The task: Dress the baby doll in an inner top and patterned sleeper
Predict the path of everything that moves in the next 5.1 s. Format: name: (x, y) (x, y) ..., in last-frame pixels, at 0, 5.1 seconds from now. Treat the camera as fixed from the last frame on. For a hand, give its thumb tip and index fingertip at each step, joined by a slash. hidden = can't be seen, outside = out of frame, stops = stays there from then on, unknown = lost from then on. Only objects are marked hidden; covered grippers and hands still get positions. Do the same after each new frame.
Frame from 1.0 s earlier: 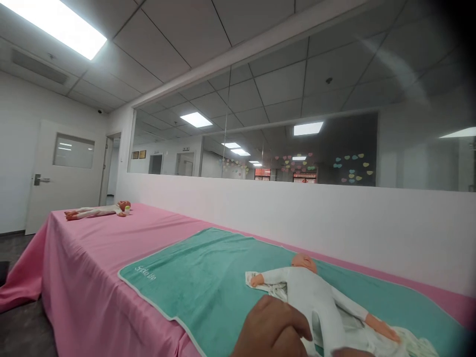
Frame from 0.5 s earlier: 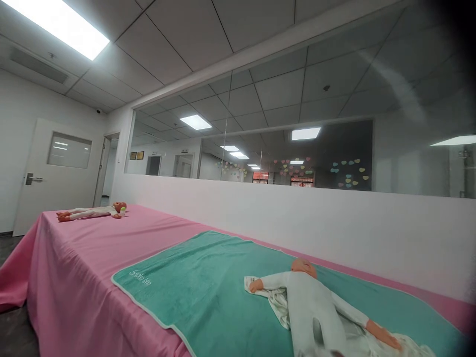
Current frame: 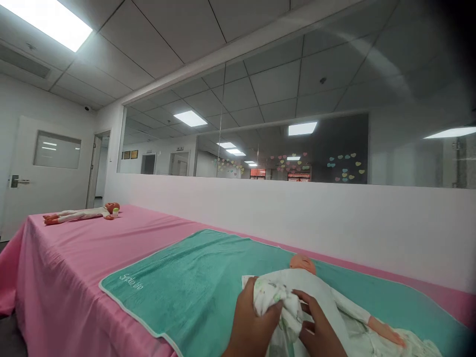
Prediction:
baby doll with white cloth body: (312, 293) (203, 255)
cream baby pants with small print: (275, 309) (263, 326)
left hand: (275, 301)/(267, 287) (199, 250)/(199, 246)
right hand: (296, 309)/(296, 291) (282, 329)/(265, 329)

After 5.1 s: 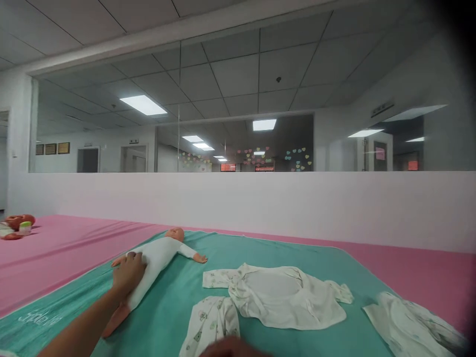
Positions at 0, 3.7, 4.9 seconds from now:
baby doll with white cloth body: (151, 263) (158, 251) (158, 251)

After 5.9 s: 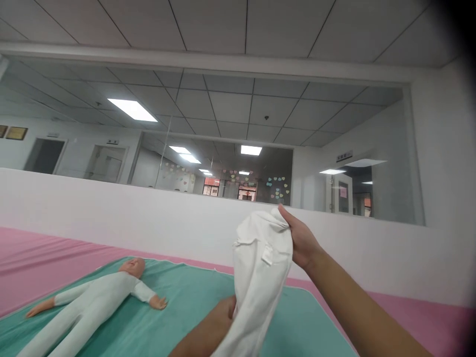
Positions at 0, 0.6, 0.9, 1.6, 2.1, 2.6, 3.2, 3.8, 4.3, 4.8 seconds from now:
white baby top with teal print: (259, 278) (226, 252) (161, 278) (219, 265) (227, 268) outside (230, 342) (232, 339) (227, 339) (228, 331)
left hand: (254, 320)/(257, 308) (186, 207)/(195, 206) (230, 193)/(238, 191) (210, 189)/(209, 186) (206, 222)/(201, 219) unknown
right hand: (279, 208)/(267, 219) (312, 250)/(304, 241) (218, 229)/(215, 217) (246, 235)/(244, 236) (281, 244)/(268, 242) (256, 326)/(260, 335) (259, 305)/(262, 312) (230, 320)/(230, 314) (238, 316)/(245, 307) (240, 311)/(243, 293)

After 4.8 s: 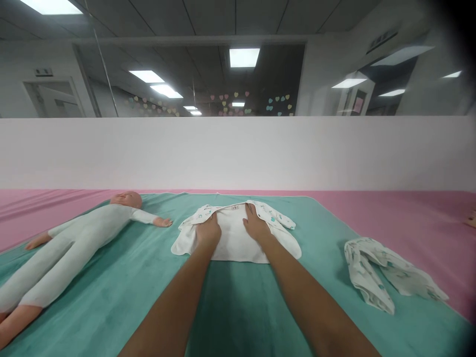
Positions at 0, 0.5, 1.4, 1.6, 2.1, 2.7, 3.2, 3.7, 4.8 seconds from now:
left hand: (214, 223)/(214, 210) (219, 223)/(218, 220) (231, 221)/(232, 215) (228, 220)/(226, 215) (232, 221)/(228, 215) (231, 235)/(226, 226) (217, 244)/(213, 234) (203, 264)/(208, 252) (201, 258)/(204, 256)
right hand: (246, 219)/(247, 205) (243, 222)/(244, 219) (232, 219)/(239, 212) (233, 218)/(242, 212) (234, 220)/(242, 214) (234, 236)/(240, 227) (240, 253)/(247, 238) (274, 261)/(266, 251) (287, 253)/(282, 256)

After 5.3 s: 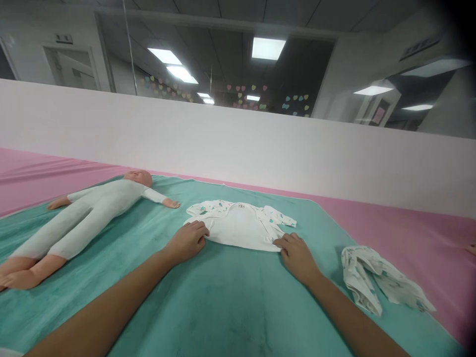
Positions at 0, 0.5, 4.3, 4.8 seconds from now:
baby doll with white cloth body: (106, 200) (106, 200) (246, 232) (261, 229)
white baby top with teal print: (240, 226) (241, 227) (218, 229) (218, 229)
left hand: (201, 238)/(207, 239) (201, 241)/(205, 243) (58, 208)/(73, 205) unknown
right hand: (287, 248)/(274, 247) (290, 250)/(276, 249) (271, 221)/(263, 221) unknown

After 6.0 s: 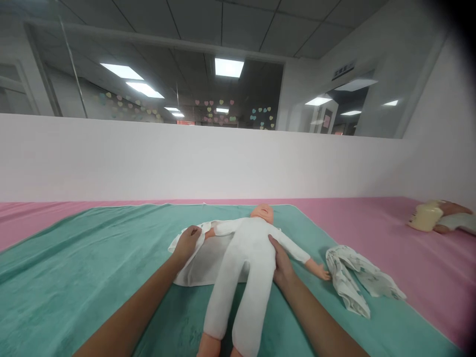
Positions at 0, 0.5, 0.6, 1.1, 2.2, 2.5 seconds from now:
baby doll with white cloth body: (251, 246) (222, 247) (223, 246) (219, 250) stops
white baby top with teal print: (208, 260) (207, 244) (206, 243) (202, 245) (202, 259) hidden
left hand: (201, 230)/(202, 234) (206, 227)/(205, 234) (208, 226)/(207, 233) (208, 223)/(209, 229) (211, 232)/(217, 227) unknown
right hand: (270, 238)/(263, 234) (238, 236)/(235, 232) (238, 237)/(234, 233) (235, 240)/(230, 237) (236, 235)/(229, 236) (237, 236)/(231, 234)

